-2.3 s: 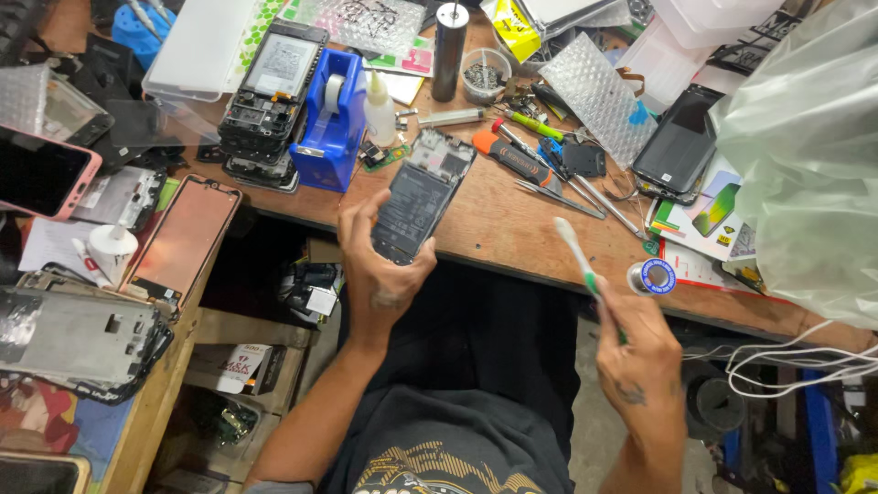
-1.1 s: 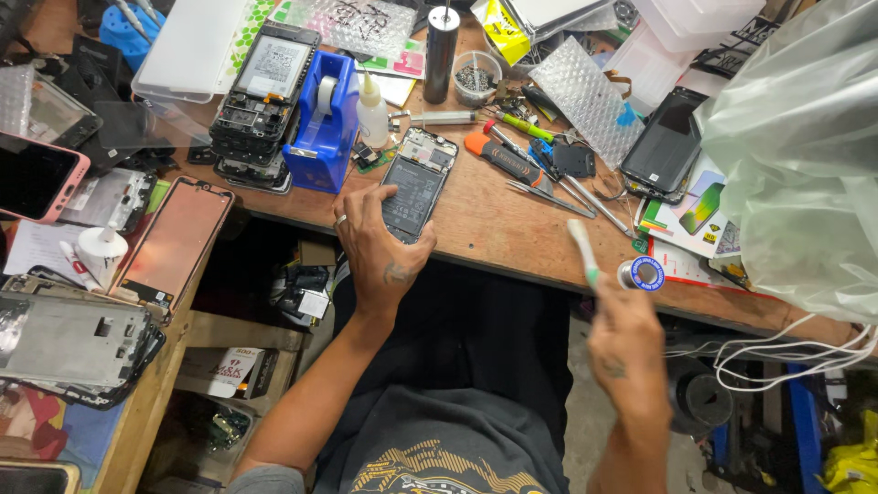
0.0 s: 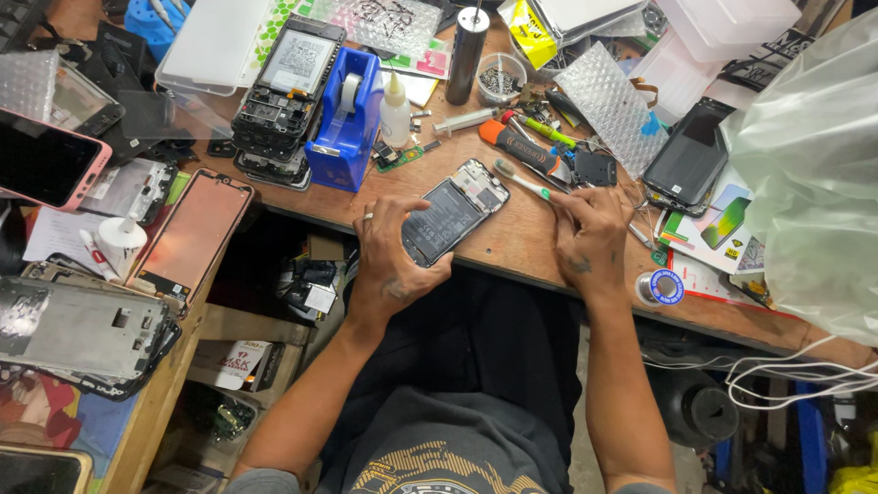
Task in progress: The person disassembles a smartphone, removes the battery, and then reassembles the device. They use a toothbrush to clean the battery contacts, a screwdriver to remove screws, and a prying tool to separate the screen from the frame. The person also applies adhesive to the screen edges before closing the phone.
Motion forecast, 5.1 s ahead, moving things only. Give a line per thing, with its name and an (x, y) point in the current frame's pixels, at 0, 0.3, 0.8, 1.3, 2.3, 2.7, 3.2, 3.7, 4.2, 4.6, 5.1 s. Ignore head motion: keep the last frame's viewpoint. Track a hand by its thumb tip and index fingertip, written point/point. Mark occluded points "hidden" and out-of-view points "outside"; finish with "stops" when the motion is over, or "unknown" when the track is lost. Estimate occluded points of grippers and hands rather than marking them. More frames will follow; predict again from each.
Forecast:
opened smartphone with exposed battery: (453, 213) (461, 214) (454, 216) (454, 216) (459, 214) (471, 222) (468, 217) (463, 218) (463, 218) (454, 213) (445, 216)
green and white toothbrush: (540, 192) (544, 196) (538, 193) (525, 204) (537, 198) stops
red-capped precision screwdriver: (531, 137) (531, 137) (531, 137) (531, 137) (531, 137) (531, 137) (531, 137) (531, 137) (512, 134) (582, 133) (553, 191)
left hand: (446, 258)/(423, 206) (437, 258)/(435, 198) (573, 311)/(574, 300) (627, 456)/(642, 436) (449, 223)/(437, 200) (456, 245)/(461, 223) (488, 244)/(483, 217) (485, 246)/(479, 219) (485, 246)/(479, 219) (475, 241)/(469, 215) (497, 236)/(488, 202)
right hand: (555, 204)/(552, 193) (556, 215)/(554, 198) (553, 213)/(560, 197) (548, 216)/(554, 201) (459, 269)/(487, 225) (478, 271)/(514, 179) (604, 216)/(605, 196) (542, 160)/(543, 154) (509, 136)/(518, 132) (559, 138)/(582, 128) (537, 208)/(566, 172)

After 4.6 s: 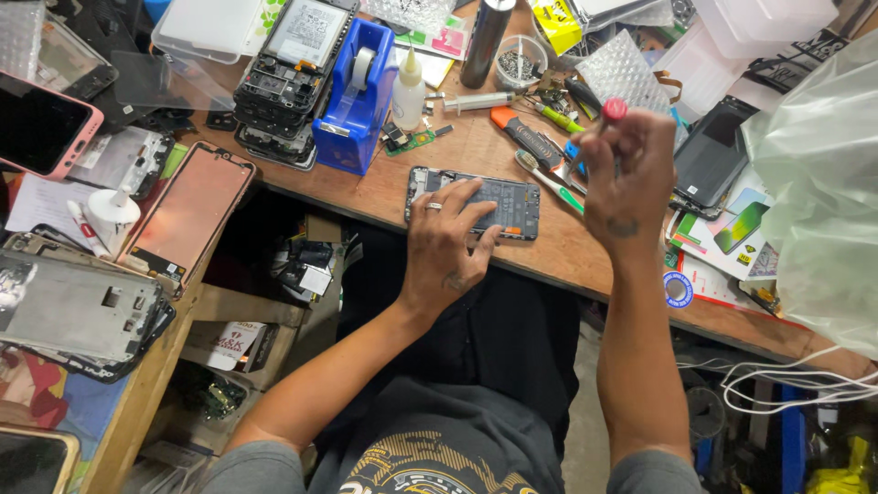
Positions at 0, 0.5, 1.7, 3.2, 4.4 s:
opened smartphone with exposed battery: (475, 204) (466, 207) (466, 207) (451, 207) (468, 213)
red-capped precision screwdriver: (615, 130) (578, 188) (549, 174) (521, 158) (545, 175)
left hand: (495, 234)/(489, 207) (518, 230)/(512, 195) (509, 244)/(510, 178) (510, 245)/(508, 180) (508, 242)/(516, 196)
right hand: (591, 134)/(616, 125) (558, 205)/(596, 170) (536, 216)/(541, 210) (516, 194)/(526, 184) (561, 199)/(564, 185)

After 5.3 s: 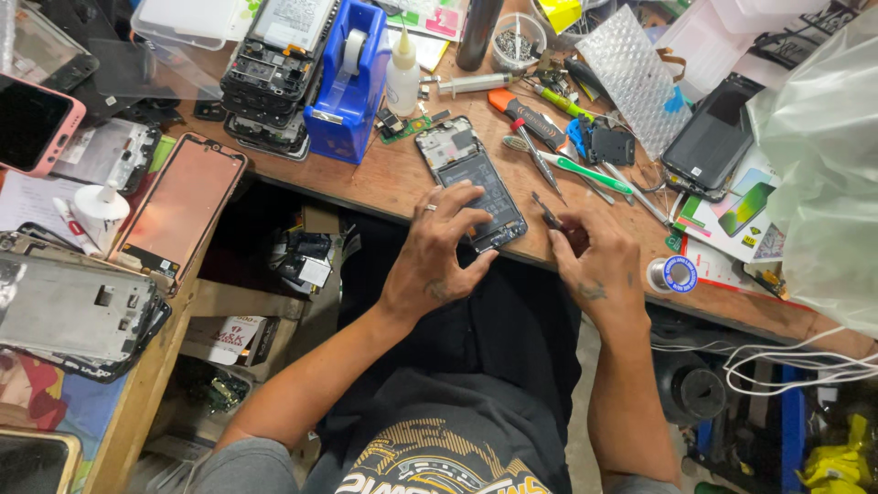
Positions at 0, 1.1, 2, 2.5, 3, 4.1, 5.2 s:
opened smartphone with exposed battery: (471, 185) (483, 181) (436, 196) stops
small green circuit board: (412, 128) (412, 128) (408, 136) (411, 132) (397, 199) hidden hidden
small silver and black phone module: hidden (398, 148) (398, 148) (398, 148) (398, 148) (398, 148) (393, 169)
left hand: (493, 255)/(488, 219) (496, 255)/(485, 224) (421, 196)/(401, 159) (420, 197)/(405, 160) (400, 207)/(390, 204) (189, 419)/(180, 416) (363, 183)/(357, 170)
right hand: (553, 231)/(562, 215) (532, 202)/(540, 189) (438, 149)/(427, 139) (428, 142)/(429, 131) (418, 200)/(413, 189) (405, 230)/(401, 212) (389, 138)/(389, 123)

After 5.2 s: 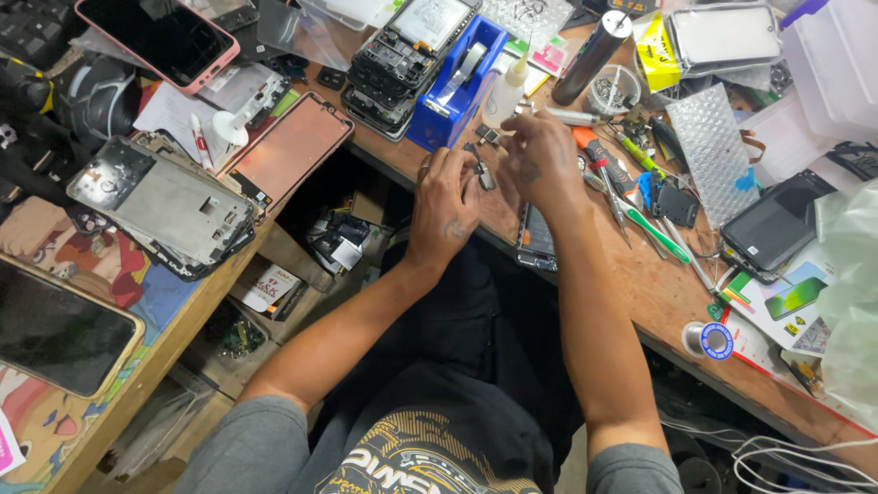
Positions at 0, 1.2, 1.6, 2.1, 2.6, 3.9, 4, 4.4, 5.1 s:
opened smartphone with exposed battery: (538, 231) (538, 231) (538, 231) (538, 231) (538, 231) (558, 188) stops
small silver and black phone module: (483, 176) (447, 195) hidden hidden hidden hidden hidden hidden hidden
small square camera module: (488, 134) (464, 221) hidden hidden hidden hidden hidden hidden hidden
left hand: (474, 173)/(473, 161) (452, 203)/(435, 195) (350, 252)/(339, 244) (365, 187)/(360, 183) (381, 204)/(382, 196) (553, 209)/(554, 203) stops
right hand: (499, 145)/(503, 132) (452, 224)/(460, 216) (441, 281)/(451, 264) (452, 292)/(458, 276) (531, 241)/(537, 231) (582, 234)/(593, 222) (573, 238)/(583, 228) (567, 240)/(576, 229) (566, 243)/(570, 226)

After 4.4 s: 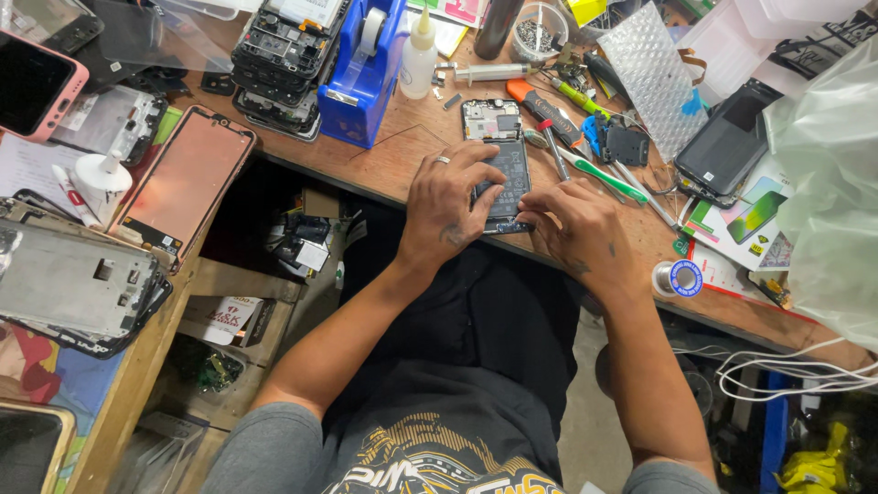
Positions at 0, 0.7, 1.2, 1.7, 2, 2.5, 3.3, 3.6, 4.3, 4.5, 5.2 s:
right hand: (521, 216)/(529, 203) (522, 218)/(522, 201) (505, 242)/(506, 220) (498, 245)/(508, 219) (495, 251)/(508, 224) (509, 243)/(515, 216) (508, 243)/(516, 236) (509, 240)/(517, 237) (507, 252)/(506, 222) (505, 243)/(503, 224) (511, 235)/(517, 220)

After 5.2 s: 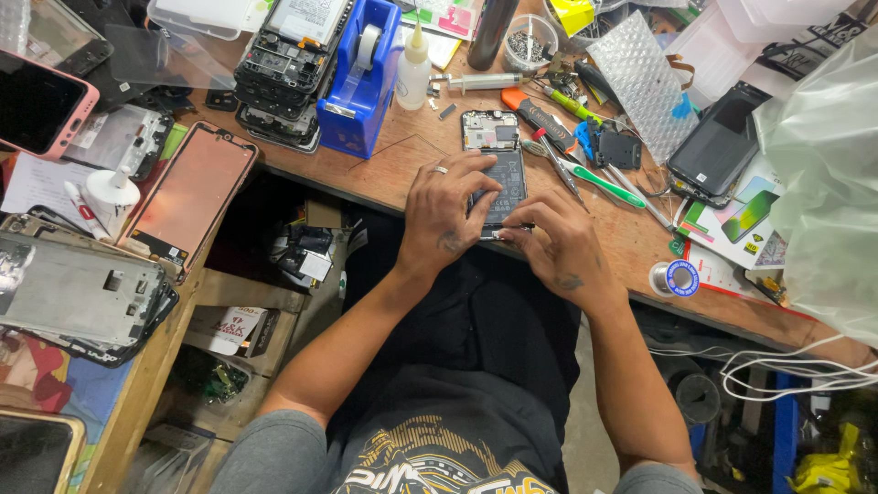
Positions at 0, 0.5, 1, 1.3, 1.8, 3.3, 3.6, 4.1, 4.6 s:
opened smartphone with exposed battery: (495, 174) (494, 174) (492, 173) (484, 158) stops
narrow black phone component: hidden (567, 222) (573, 243) (590, 225) (598, 239) (355, 304) (233, 401) hidden hidden
left hand: (495, 193)/(493, 191) (492, 193)/(491, 190) (493, 193)/(493, 190) (540, 211)/(539, 191) (574, 219)/(565, 222) (336, 307)/(340, 300) (231, 401)/(227, 397) (168, 393)/(172, 380) (444, 238)/(445, 231)
right hand: (506, 236)/(512, 221) (565, 208)/(571, 200) (577, 238)/(572, 223) (598, 226)/(597, 205) (617, 241)/(615, 227) (377, 295)/(366, 269) (350, 313)/(336, 291) (400, 299)/(393, 278) (550, 228)/(553, 214)

